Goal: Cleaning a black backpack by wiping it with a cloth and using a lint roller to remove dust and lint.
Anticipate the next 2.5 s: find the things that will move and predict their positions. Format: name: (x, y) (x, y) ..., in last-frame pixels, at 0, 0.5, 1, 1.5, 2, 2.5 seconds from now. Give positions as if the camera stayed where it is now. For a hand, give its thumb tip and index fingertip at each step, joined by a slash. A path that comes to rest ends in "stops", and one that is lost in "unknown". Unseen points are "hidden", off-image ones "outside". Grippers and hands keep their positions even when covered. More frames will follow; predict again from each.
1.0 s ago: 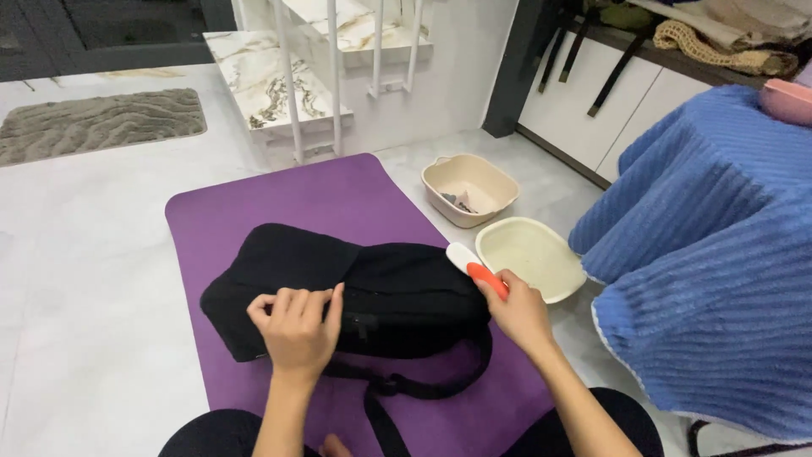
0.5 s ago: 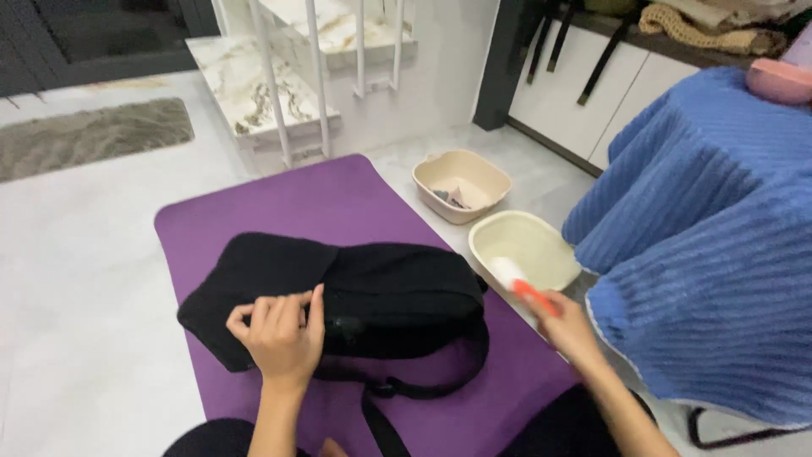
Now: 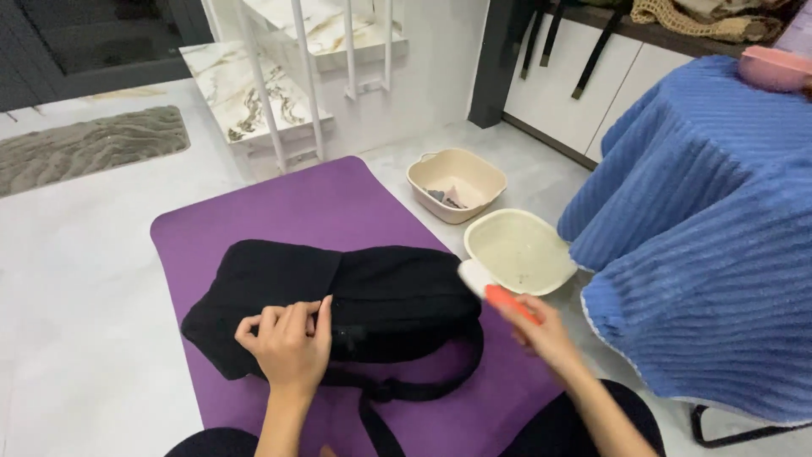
white brush with orange handle: (492, 292) (467, 293) (540, 282) (428, 283) (419, 309) (547, 300)
left hand: (321, 296)/(318, 308) (330, 301)/(325, 309) (332, 302)/(330, 313) (324, 302)/(319, 314) (324, 300)/(320, 311) (338, 295)/(338, 270)
right hand: (511, 306)/(508, 308) (477, 308)/(476, 319) (537, 292)/(543, 300) (435, 303)/(440, 311) (441, 322)/(446, 324) (552, 317)/(548, 331)

